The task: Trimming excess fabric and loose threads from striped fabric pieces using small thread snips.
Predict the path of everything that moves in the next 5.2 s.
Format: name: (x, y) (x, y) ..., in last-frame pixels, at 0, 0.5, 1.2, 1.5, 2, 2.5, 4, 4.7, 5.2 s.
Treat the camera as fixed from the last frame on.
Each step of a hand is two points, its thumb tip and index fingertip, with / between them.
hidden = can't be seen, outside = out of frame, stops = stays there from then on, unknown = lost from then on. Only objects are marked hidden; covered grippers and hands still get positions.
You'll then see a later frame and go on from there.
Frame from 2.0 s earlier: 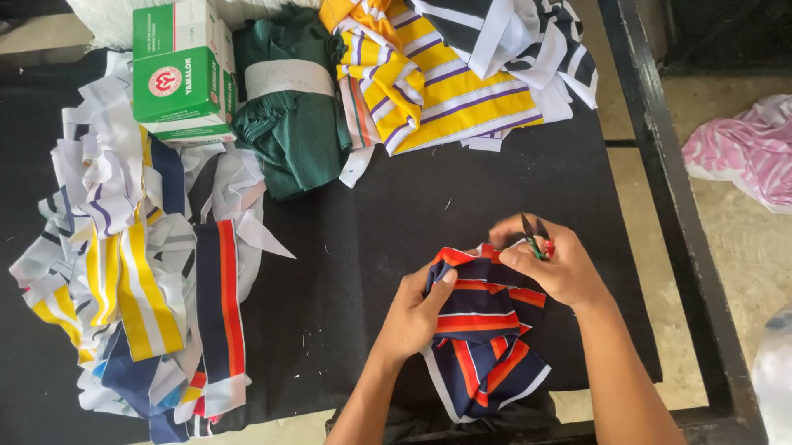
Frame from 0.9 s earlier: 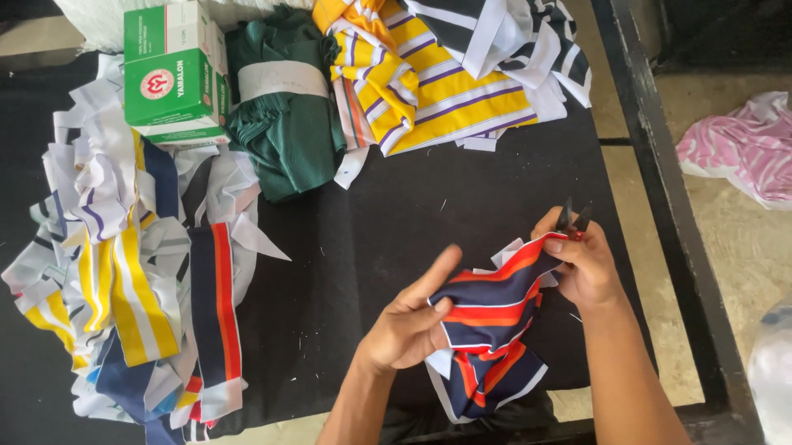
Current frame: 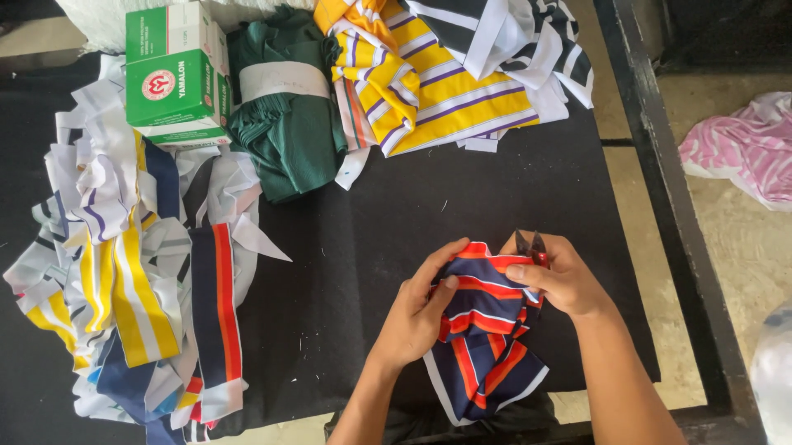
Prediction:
small thread snips: (532, 251) (522, 245) (512, 253) (509, 252) (516, 248) (514, 249) (517, 271) (509, 277) (507, 277)
left hand: (449, 277)/(467, 236) (441, 309)/(480, 319) (462, 293)/(493, 294) (458, 299)/(481, 282) (478, 300)/(480, 289) (477, 296)/(477, 275) (471, 290)/(470, 258) (474, 294)/(477, 261) (475, 296)/(478, 262)
right hand: (505, 271)/(503, 275) (496, 262)/(502, 271) (488, 269)/(507, 281) (486, 264)/(493, 277) (487, 256)/(497, 267) (488, 253)/(493, 263) (497, 278)/(490, 290) (491, 286)/(480, 294) (488, 284)/(475, 291)

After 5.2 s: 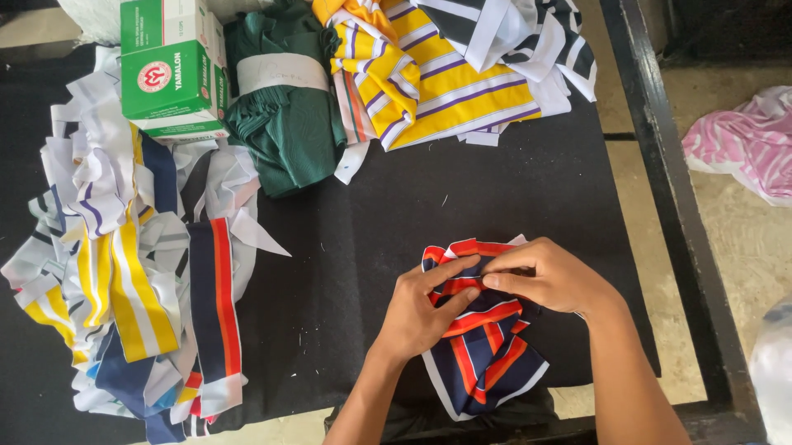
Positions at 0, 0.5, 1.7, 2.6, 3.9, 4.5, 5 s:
left hand: (474, 292)/(478, 257) (475, 290)/(478, 253) (474, 290)/(477, 254) (472, 292)/(478, 257) (477, 294)/(483, 253) (471, 293)/(475, 254) (452, 291)/(474, 260)

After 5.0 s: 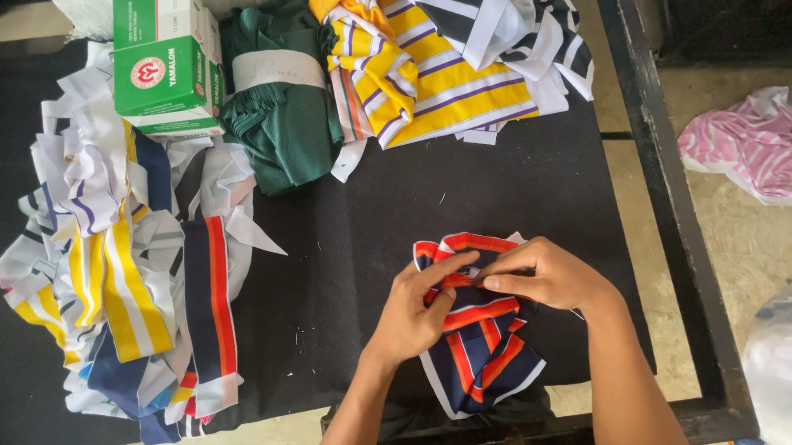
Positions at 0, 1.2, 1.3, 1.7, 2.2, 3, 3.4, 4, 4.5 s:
left hand: (450, 290)/(472, 258) (461, 282)/(462, 254) (462, 281)/(463, 251) (464, 280)/(464, 249) (469, 281)/(469, 248) (466, 282)/(467, 243) stops
right hand: (484, 281)/(470, 284) (492, 282)/(477, 289) (488, 278)/(474, 283) (488, 275)/(475, 279) (481, 276)/(464, 277) (479, 276)/(462, 274) stops

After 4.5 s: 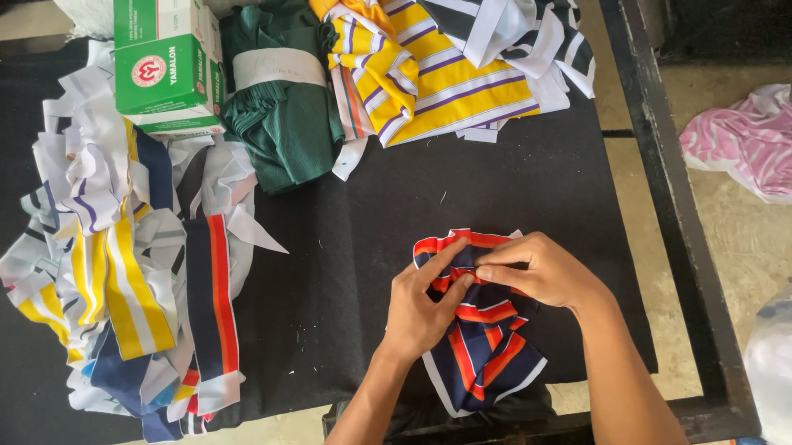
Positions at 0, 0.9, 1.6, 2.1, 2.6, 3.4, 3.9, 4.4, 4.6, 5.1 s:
small thread snips: (507, 266) (507, 266) (507, 266) (506, 266) (505, 267) (507, 266) (505, 267) (507, 268) (506, 268) (526, 254)
right hand: (479, 272)/(463, 268) (478, 273)/(461, 268) (483, 273)/(466, 271) (478, 274)/(463, 271) (478, 276)/(464, 273) (482, 273)/(467, 273) (478, 276)/(463, 273) (478, 276)/(462, 274) (480, 277)/(464, 274) (507, 266)/(490, 260)

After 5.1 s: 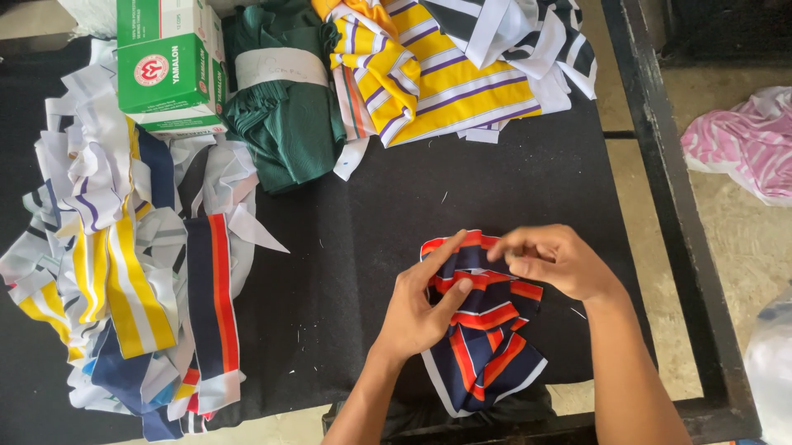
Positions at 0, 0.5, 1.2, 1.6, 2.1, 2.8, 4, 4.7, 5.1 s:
small thread snips: (527, 253) (532, 236) (522, 244) (516, 241) (506, 241) (512, 264) stops
left hand: (466, 281)/(466, 225) (432, 267)/(447, 237) (453, 285)/(478, 285) (469, 285)/(466, 270) (466, 283)/(476, 256) (458, 274)/(463, 239) (468, 278)/(469, 237) stops
right hand: (508, 265)/(491, 259) (499, 252)/(499, 256) (489, 249)/(486, 257) (492, 248)/(488, 253) (482, 243)/(477, 241) (486, 274)/(474, 274) (479, 272)/(464, 270) (479, 271)/(463, 272) (482, 265)/(466, 267)

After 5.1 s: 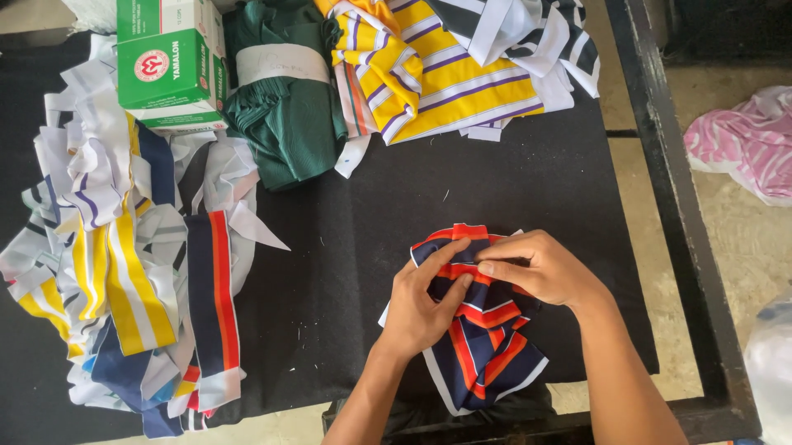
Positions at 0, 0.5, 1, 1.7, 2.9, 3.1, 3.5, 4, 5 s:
left hand: (467, 274)/(469, 232) (470, 278)/(473, 237) (472, 278)/(475, 236) (472, 279)/(475, 237) (457, 273)/(460, 245) (460, 270)/(461, 243) (471, 274)/(467, 244) (466, 268)/(462, 238) (467, 270)/(462, 238)

